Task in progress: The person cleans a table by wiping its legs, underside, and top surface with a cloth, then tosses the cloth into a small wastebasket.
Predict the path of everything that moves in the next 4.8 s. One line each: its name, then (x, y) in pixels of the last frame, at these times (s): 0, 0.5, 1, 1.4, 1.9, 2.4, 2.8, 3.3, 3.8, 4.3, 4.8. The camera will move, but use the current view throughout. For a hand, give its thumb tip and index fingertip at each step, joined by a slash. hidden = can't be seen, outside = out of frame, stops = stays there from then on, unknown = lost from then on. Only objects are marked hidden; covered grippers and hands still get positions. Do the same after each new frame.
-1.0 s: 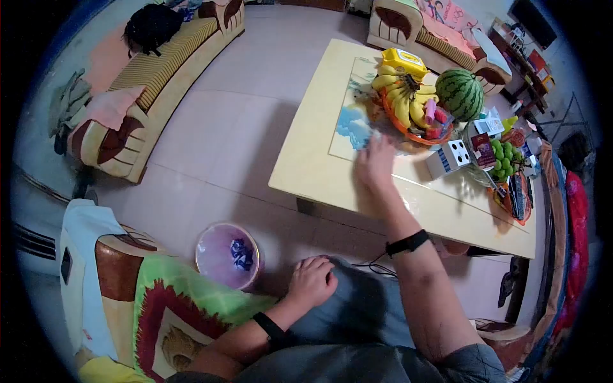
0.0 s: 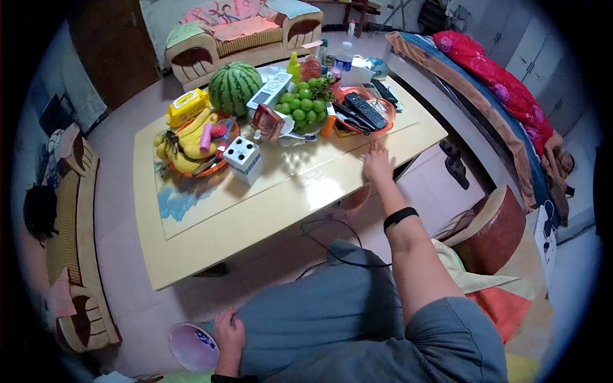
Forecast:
white cleaning wipe: (369, 153) (337, 162) (445, 130) (434, 142) (386, 171) (219, 277) (267, 280) (349, 199) hidden hidden hidden
light purple wastebasket: (194, 347) (194, 347) (194, 347) (194, 347) (194, 347) (194, 347) (194, 347) (194, 347) (194, 347) (195, 346) (217, 307)
left hand: (234, 321)/(234, 314) (246, 310)/(243, 301) (256, 296)/(250, 290) (277, 286)/(271, 281) (266, 304)/(264, 298) (245, 315)/(241, 312) (240, 321)/(239, 316) (240, 318)/(238, 312) (229, 319)/(228, 313) (223, 351)/(218, 351) (231, 343)/(228, 339)
right hand: (366, 159)/(368, 155) (340, 182)/(334, 167) (440, 131)/(450, 131) (428, 143)/(436, 142) (373, 171)/(390, 172) (225, 275)/(229, 250) (288, 276)/(273, 266) (347, 200)/(348, 197) (362, 265)/(356, 254) (369, 265)/(366, 251) (372, 263)/(366, 252)

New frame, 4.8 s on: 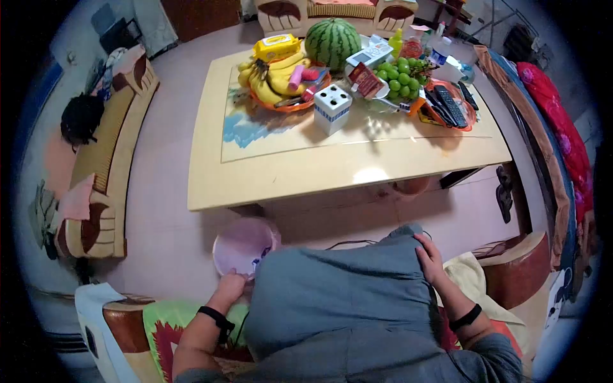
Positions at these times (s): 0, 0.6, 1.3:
light purple wastebasket: (245, 247) (274, 230) (323, 203)
left hand: (245, 287)/(244, 282) (274, 264)/(272, 259) (311, 229)/(313, 222)

